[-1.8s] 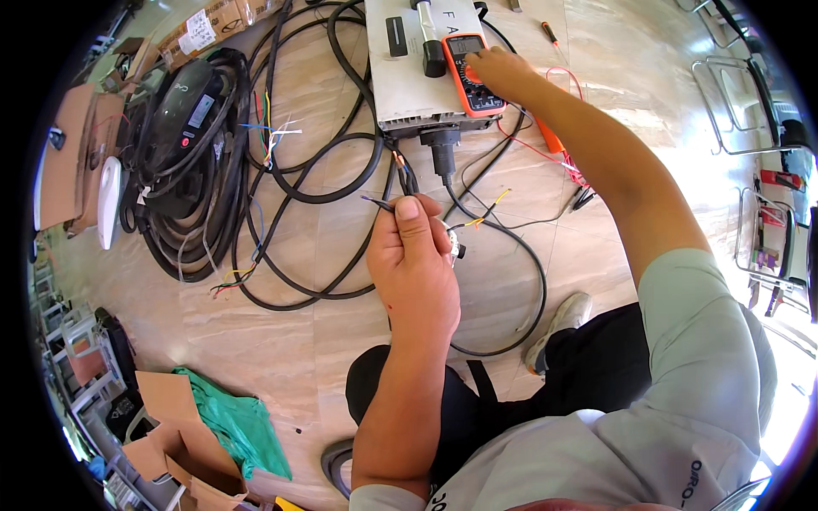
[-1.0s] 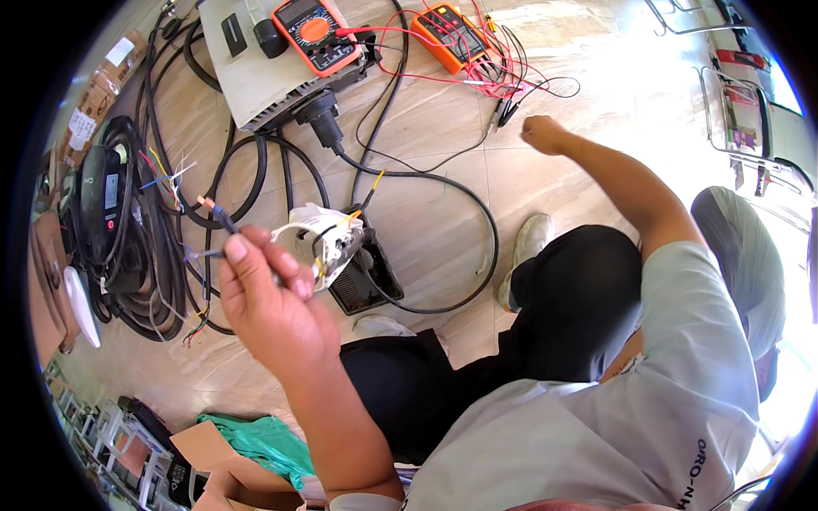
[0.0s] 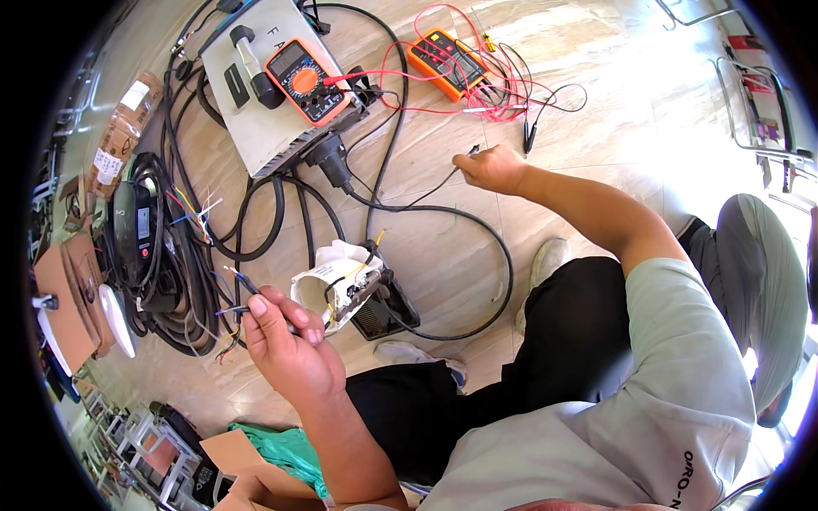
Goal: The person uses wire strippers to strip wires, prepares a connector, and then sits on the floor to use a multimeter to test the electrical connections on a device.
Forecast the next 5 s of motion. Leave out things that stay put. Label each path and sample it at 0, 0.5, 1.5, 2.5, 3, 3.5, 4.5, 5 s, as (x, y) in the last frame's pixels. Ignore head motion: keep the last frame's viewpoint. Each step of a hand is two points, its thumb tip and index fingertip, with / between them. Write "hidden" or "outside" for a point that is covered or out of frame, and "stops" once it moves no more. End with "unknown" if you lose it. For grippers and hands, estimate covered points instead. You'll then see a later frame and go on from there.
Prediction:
white connector housing with wires: (335, 285) (342, 284) (336, 295) (321, 313) (348, 288) (387, 261) (354, 279) (344, 257)
red test probe: (481, 110) (481, 110) (470, 70) (334, 239) (352, 163) (340, 151) (350, 145) (347, 137)
black test probe: (473, 152) (467, 131) (461, 71) (304, 256) (326, 188) (319, 173) (332, 159) (324, 154)
left hand: (252, 300)/(275, 297) (255, 301)/(278, 298) (286, 252)/(320, 242) (274, 263)/(312, 255) (307, 241)/(342, 236) (343, 225)/(379, 224) (310, 221)/(368, 230) (288, 222)/(341, 228)
right hand: (472, 172)/(465, 163) (471, 141)/(476, 125) (466, 96)/(475, 80) (364, 252)/(377, 257) (368, 206)/(399, 220) (346, 201)/(368, 205) (356, 182)/(375, 196) (349, 176)/(380, 191)

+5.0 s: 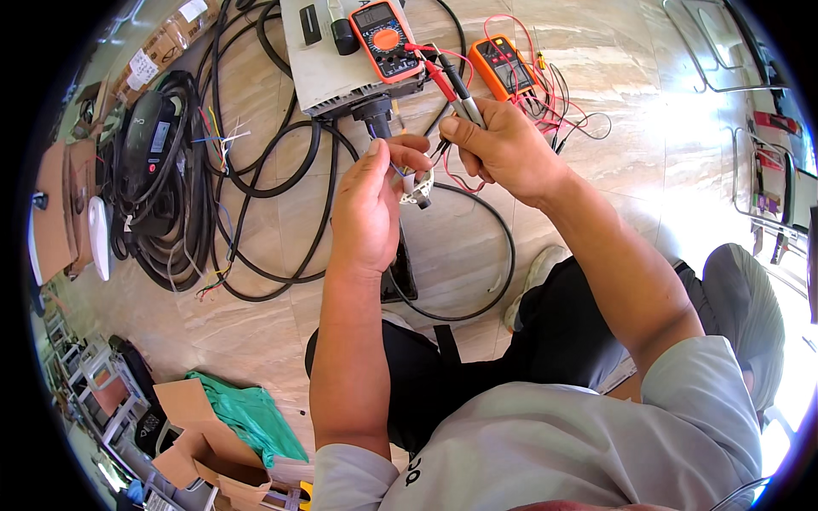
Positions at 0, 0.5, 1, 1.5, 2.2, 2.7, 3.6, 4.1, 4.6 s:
white connector housing with wires: (414, 187) (428, 206) (391, 164) (384, 177) (385, 186) (391, 182) (382, 199) (423, 181) (411, 175)
red test probe: (446, 89) (431, 101) (430, 113) (399, 149) (407, 128) (414, 121) (437, 100) (431, 145) (430, 147)
black test probe: (459, 86) (445, 97) (453, 106) (412, 142) (429, 117) (439, 115) (463, 89) (454, 129) (451, 132)
left hand: (372, 140)/(419, 161) (412, 148)/(442, 177) (300, 157)/(351, 159) (292, 159)/(342, 133) (328, 160)/(377, 141) (323, 147)/(359, 129) (364, 141)/(398, 145) (404, 138)/(427, 135) (396, 132)/(422, 136)
right hand: (442, 119)/(458, 142) (435, 132)/(447, 153) (427, 150)/(433, 157) (396, 185)/(398, 171) (408, 164)/(417, 170) (415, 157)/(427, 171) (453, 117)/(442, 136) (452, 151)/(449, 157) (452, 153)/(457, 166)

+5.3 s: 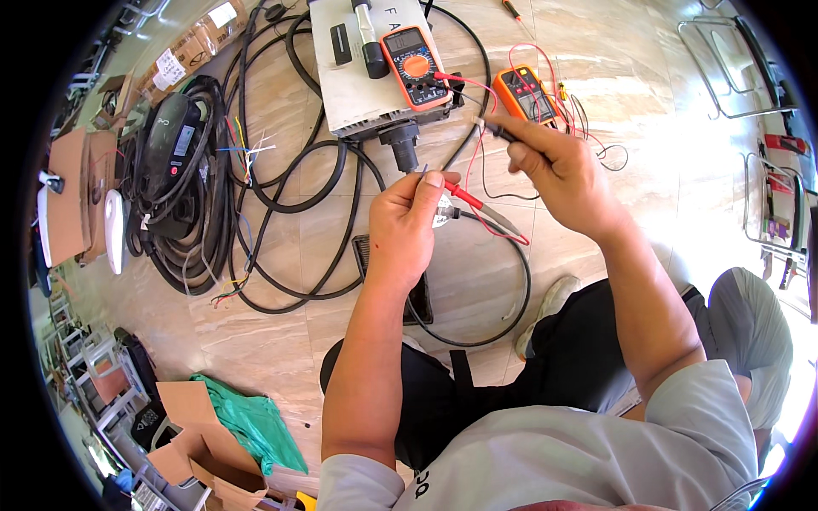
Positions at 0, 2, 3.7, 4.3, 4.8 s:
white connector housing with wires: (442, 210) (451, 213) hidden (452, 211) (375, 212)
red test probe: (478, 206) (485, 218) hidden (485, 217) (465, 235)
black test probe: (505, 134) (483, 164) (481, 164) (480, 165) hidden
left hand: (437, 172)/(455, 179) (454, 179)/(471, 193) unknown
right hand: (512, 146)/(497, 129) (503, 171)/(479, 152) (500, 171)/(477, 151) (505, 167)/(477, 147) (391, 90)/(437, 48)

